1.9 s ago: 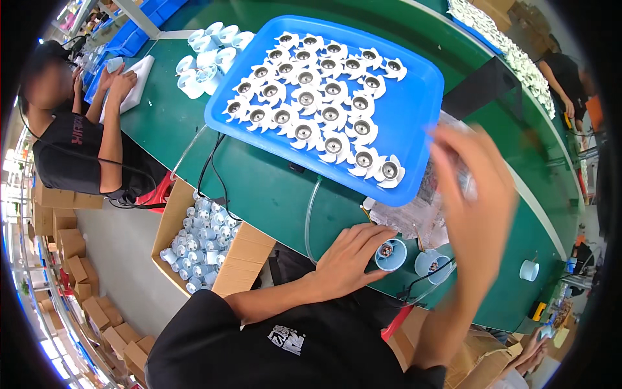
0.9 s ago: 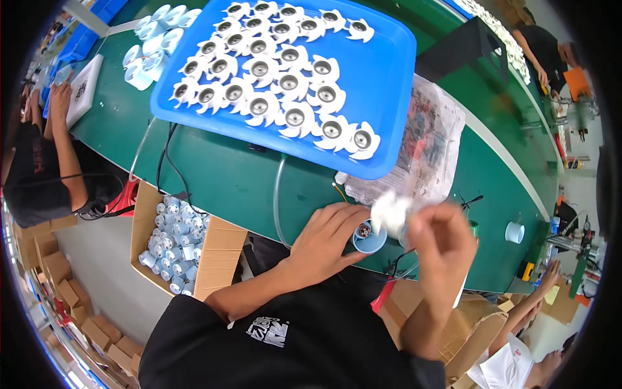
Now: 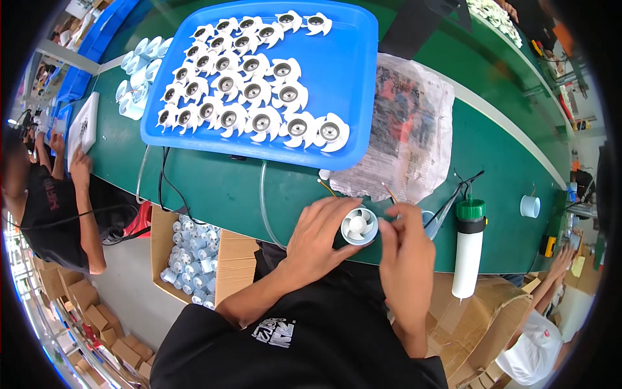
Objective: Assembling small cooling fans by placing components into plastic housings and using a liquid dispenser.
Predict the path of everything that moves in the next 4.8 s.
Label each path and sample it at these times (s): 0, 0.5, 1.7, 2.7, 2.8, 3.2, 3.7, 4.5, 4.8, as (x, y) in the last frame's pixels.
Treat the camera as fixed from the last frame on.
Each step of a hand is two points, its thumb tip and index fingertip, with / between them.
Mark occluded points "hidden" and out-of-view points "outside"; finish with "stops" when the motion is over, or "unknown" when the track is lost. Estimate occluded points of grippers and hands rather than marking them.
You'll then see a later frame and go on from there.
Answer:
light blue fan housing: (359, 227) (362, 223) (108, 133) stops
light blue fan housing: (430, 225) (430, 225) (430, 225) (369, 221) (369, 220) (372, 221) stops
white fan impeller: (318, 22) (318, 22) (318, 22) (318, 22) (318, 22) (318, 17) (359, 166) (366, 225) (364, 227)
left hand: (359, 242)/(359, 200) (360, 240)/(359, 201) (220, 208)/(222, 196) (368, 240)/(366, 202) (368, 236)/(365, 198) (370, 239)/(368, 200) (365, 240)/(362, 195) (363, 244)/(364, 199) (362, 244)/(365, 199)
right hand: (381, 227)/(387, 223) (382, 242)/(388, 266) (422, 256)/(424, 266) (407, 192)/(415, 173) (371, 106)/(368, 89) (332, 34)/(327, 31) (377, 199)/(368, 186) (387, 224)/(391, 223) (377, 231)/(381, 244)

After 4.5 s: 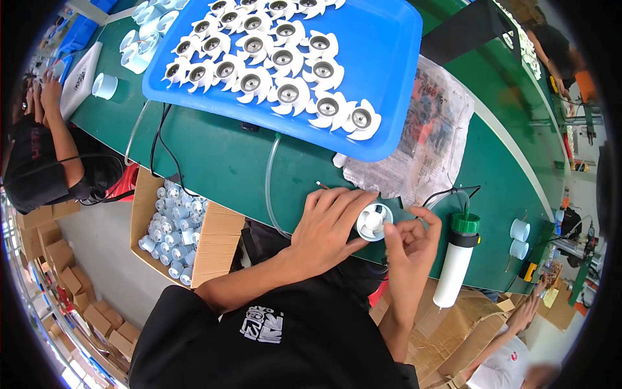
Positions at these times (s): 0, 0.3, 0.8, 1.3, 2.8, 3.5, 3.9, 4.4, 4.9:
white liquid dispenser with green cap: (456, 263) (456, 263) (456, 263) (456, 263) (456, 263) (469, 253) (514, 301) (475, 250) (470, 245)
light blue fan housing: (374, 222) (374, 222) (384, 222) (118, 75) (107, 78) stops
light blue fan housing: (520, 230) (520, 230) (520, 230) (520, 230) (368, 222) (359, 219) (368, 221) (383, 225) (388, 226)
light blue fan housing: (519, 249) (519, 249) (519, 249) (519, 249) (414, 207) (400, 207) stops
white fan impeller: (372, 222) (371, 224) (382, 222) (117, 74) hidden hidden hidden hidden hidden
left hand: (361, 239)/(373, 194) (360, 239)/(374, 195) (376, 242)/(387, 221) (128, 79)/(108, 72) (362, 244)/(376, 201) (356, 235)/(367, 190) (357, 239)/(370, 194) (363, 239)/(374, 193) (365, 242)/(377, 195)
right hand: (393, 224)/(396, 224) (382, 229)/(383, 242) (433, 243)/(406, 266) (428, 251)/(403, 260) (398, 227)/(405, 213) (462, 245)/(492, 235) (533, 314)/(543, 285) (530, 299)/(530, 218) (527, 301)/(522, 216)

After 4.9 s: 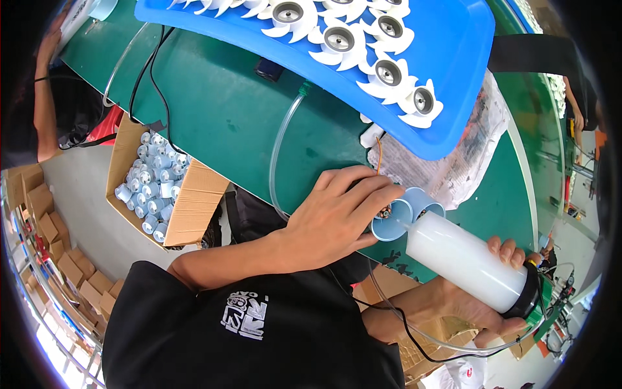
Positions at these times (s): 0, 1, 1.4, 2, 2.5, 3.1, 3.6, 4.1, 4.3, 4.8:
white liquid dispenser with green cap: (476, 265) (475, 266) (475, 265) (476, 264) (493, 279) (488, 272) (488, 271) (488, 271) (488, 272) (489, 277)
right hand: (516, 337)/(533, 254) (515, 333)/(532, 255) (515, 334)/(533, 255) (514, 334)/(532, 253) (521, 334)/(535, 275) (515, 336)/(535, 265) (520, 332)/(530, 271) stops

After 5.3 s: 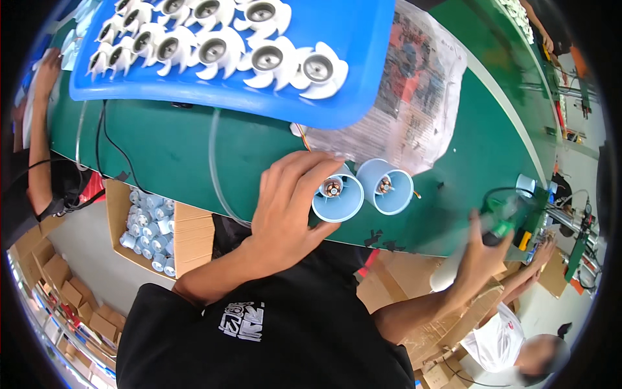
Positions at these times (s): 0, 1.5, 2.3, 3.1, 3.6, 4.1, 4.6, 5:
white liquid dispenser with green cap: (476, 243) (452, 237) stops
light blue fan housing: (336, 195) (351, 187) (352, 196) (336, 200) (331, 199) (50, 109) (49, 95) (49, 95)
white fan impeller: (261, 14) outside (380, 212) (334, 202) (329, 199) (58, 100) hidden hidden
left hand: (331, 213)/(340, 159) (343, 211)/(345, 160) (342, 217)/(349, 165) (331, 215)/(336, 169) (336, 220)/(332, 184) (63, 102)/(42, 104) (70, 117)/(64, 107) (342, 215)/(345, 178)
right hand: (475, 211)/(501, 214) (320, 26)/(310, 18) (405, 220)/(407, 218) (346, 213)/(359, 202) (378, 224)/(375, 253) (397, 241)/(381, 257) (356, 8)/outside outside

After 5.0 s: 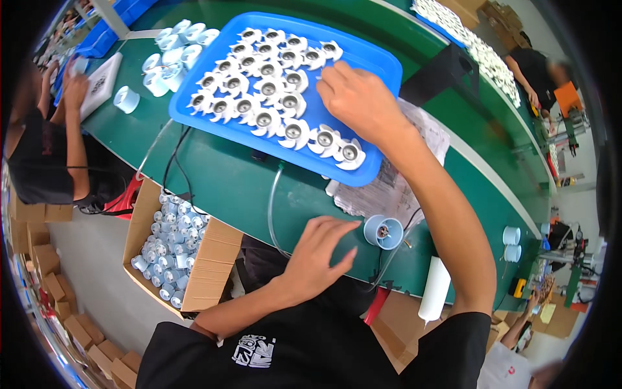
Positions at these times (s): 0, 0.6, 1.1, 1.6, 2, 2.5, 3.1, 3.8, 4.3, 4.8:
light blue fan housing: (383, 231) (368, 244) (369, 246) (368, 244) (367, 244) (367, 245) (366, 245) (106, 116) (134, 110) (134, 110)
light blue fan housing: (511, 235) (511, 235) (511, 235) (511, 235) (511, 235) (511, 235) (511, 235) (511, 235) (511, 235) (494, 210)
light blue fan housing: (512, 253) (512, 253) (512, 253) (512, 253) (512, 253) (512, 253) (512, 253) (512, 253) (505, 251) (513, 218)
white fan impeller: (326, 83) (383, 244) (378, 249) (371, 241) (370, 242) (368, 242) (366, 243) hidden hidden hidden
left hand: (352, 253)/(356, 224) (360, 262)/(373, 224) (359, 264)/(374, 224) (360, 260)/(373, 221) (361, 260)/(372, 222) (359, 261)/(371, 222) (364, 270)/(365, 245) (108, 114)/(98, 106) (164, 181)/(163, 171) (323, 242)/(326, 241)
right hand: (335, 98)/(333, 93) (381, 263)/(382, 262) (388, 262)/(393, 260) (380, 249)/(383, 252) (388, 250)/(399, 245) (384, 254)/(388, 247) (407, 265)/(393, 286) (459, 219)/(463, 223) (510, 239)/(513, 246) (509, 220)/(507, 230)

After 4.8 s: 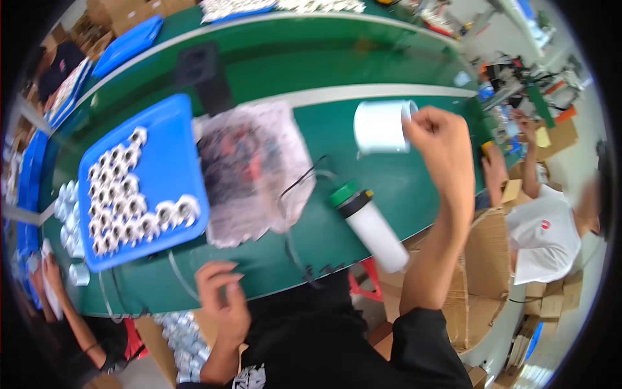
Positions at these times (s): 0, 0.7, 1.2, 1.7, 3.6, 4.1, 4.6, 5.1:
white liquid dispenser with green cap: (370, 228) (370, 228) (366, 217) (445, 210) (308, 233) (308, 233) (324, 229) (350, 227)
light blue fan housing: (381, 126) (246, 266) (246, 273) (259, 265) hidden hidden (271, 263) (268, 269)
light blue fan housing: (400, 119) (271, 240) (263, 249) stops
left hand: (235, 282)/(236, 279) (268, 290)/(223, 252) (259, 280)/(228, 253) (260, 281)/(230, 247) unknown
right hand: (399, 124)/(409, 134) (254, 262)/(268, 263) (356, 222)/(385, 189) (446, 210)/(460, 178) (383, 248)/(318, 158) (379, 247)/(319, 157) (391, 239)/(340, 148) (428, 256)/(367, 167)

